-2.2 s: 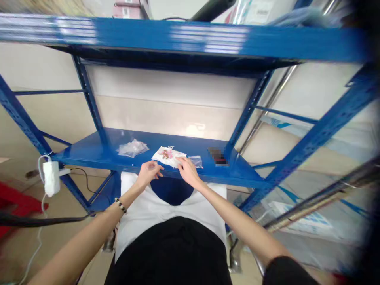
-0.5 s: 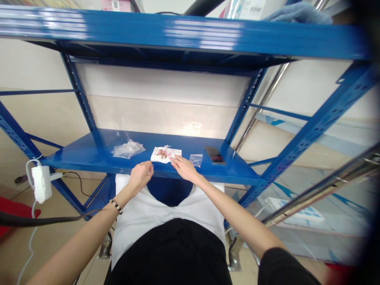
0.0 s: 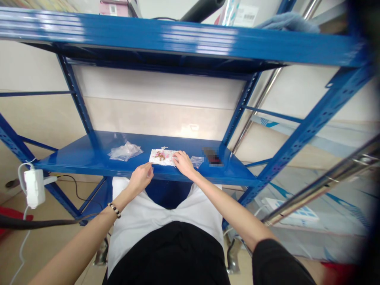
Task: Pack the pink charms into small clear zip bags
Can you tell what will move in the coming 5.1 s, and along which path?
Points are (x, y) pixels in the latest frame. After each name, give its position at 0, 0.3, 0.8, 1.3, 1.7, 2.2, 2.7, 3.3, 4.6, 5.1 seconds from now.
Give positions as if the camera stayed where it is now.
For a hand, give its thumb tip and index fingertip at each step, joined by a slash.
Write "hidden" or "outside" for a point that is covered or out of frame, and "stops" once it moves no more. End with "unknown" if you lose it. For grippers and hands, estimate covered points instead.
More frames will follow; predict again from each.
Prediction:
small clear zip bag: hidden (150, 173) (156, 180) (159, 187) (157, 184) (154, 183) (155, 182) (152, 182) (171, 207) (175, 204)
left hand: (152, 169)/(155, 168) (158, 171)/(157, 173) (168, 181)/(163, 185) (166, 178)/(167, 179) (164, 176)/(165, 180) (161, 174)/(160, 177) (163, 175)/(162, 177) (160, 172)/(158, 176) (176, 201)/(181, 207) (179, 204)/(188, 206)
right hand: (174, 158)/(173, 157) (169, 159)/(171, 160) (158, 172)/(158, 173) (160, 172)/(160, 177) (164, 165)/(163, 167) (162, 158)/(162, 158) (162, 159)/(163, 159) (166, 153)/(165, 156) (168, 194)/(165, 198) (174, 182)/(180, 192)

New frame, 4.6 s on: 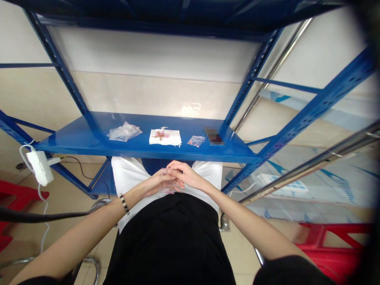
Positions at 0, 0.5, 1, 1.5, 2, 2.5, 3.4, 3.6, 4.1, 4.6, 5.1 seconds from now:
small clear zip bag: (172, 182) (175, 180) (175, 174) (176, 173) (175, 166) (172, 171) (171, 172) (170, 172) (171, 168) (172, 166) (197, 135)
left hand: (177, 176)/(181, 182) (180, 179)/(188, 181) (179, 182)/(182, 185) (178, 186)/(181, 185) (171, 164)/(171, 165) (168, 159)/(167, 164) (172, 161)/(170, 164) (171, 161)/(168, 164) (167, 158)/(165, 160) (169, 159)/(167, 162) (159, 145)/(161, 137)
right hand: (169, 170)/(166, 174) (175, 160)/(180, 169) (177, 158)/(180, 159) (178, 158)/(178, 154) (178, 157)/(178, 160) (175, 159)/(173, 166) (172, 161)/(173, 167) (171, 162)/(171, 167) (175, 159)/(174, 162) (173, 162)/(171, 164) (197, 130)/(199, 127)

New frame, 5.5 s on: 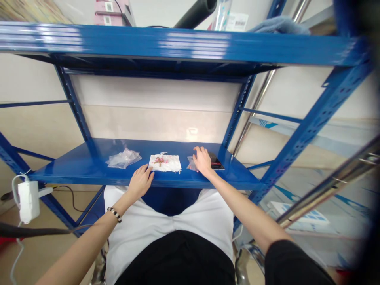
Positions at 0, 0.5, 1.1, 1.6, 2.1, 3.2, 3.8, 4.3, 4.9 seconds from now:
small clear zip bag: hidden hidden hidden hidden hidden (164, 191) (174, 201) (171, 205) (168, 207)
left hand: (153, 174)/(154, 168) (153, 173)/(151, 162) (165, 163)/(158, 154) (165, 163)/(161, 155) (145, 156)/(147, 148) (160, 183)/(161, 192) (176, 205)/(178, 201) (174, 206)/(176, 204) (166, 210)/(166, 207)
right hand: (195, 155)/(194, 151) (176, 162)/(178, 161) (174, 156)/(174, 156) (169, 153)/(170, 152) (176, 155)/(172, 150) (164, 198)/(160, 188) (171, 198)/(169, 198) (168, 204)/(166, 206) (167, 211)/(160, 208)

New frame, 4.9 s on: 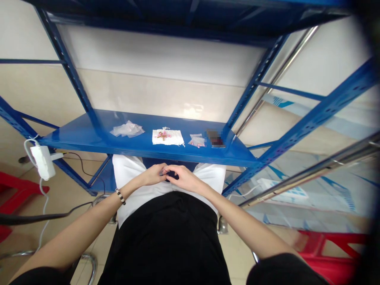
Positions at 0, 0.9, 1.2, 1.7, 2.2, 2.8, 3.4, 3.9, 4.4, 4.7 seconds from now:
small clear zip bag: (169, 173) hidden hidden hidden hidden (153, 158) (155, 161) (156, 164) stops
left hand: (168, 176)/(168, 174) (170, 189)/(173, 184) (167, 179)/(170, 170) (171, 185)/(173, 180) (169, 182)/(171, 179) (159, 158)/(154, 162) (165, 155)/(157, 160) (168, 159)/(160, 164) (169, 160)/(161, 167) (169, 163)/(162, 169)

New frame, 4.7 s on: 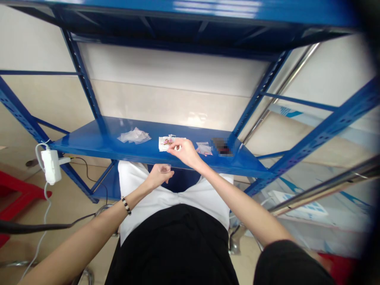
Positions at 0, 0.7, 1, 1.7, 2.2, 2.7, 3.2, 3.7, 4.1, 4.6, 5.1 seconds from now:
left hand: (176, 172)/(169, 177) (175, 166)/(166, 170) (175, 165)/(166, 169) (182, 176)/(173, 182) (181, 174)/(172, 181) (175, 169)/(167, 176) (175, 167)/(167, 171) (175, 166)/(167, 171) (179, 169)/(170, 176) stops
right hand: (169, 148)/(169, 150) (181, 139)/(179, 140) (178, 141)/(177, 142) (179, 142)/(179, 143) (179, 141)/(179, 143) (170, 149)/(170, 150) (174, 144)/(174, 147) (178, 139)/(177, 140) (175, 141)/(176, 141) (175, 140)/(176, 142) (166, 151)/(166, 153)

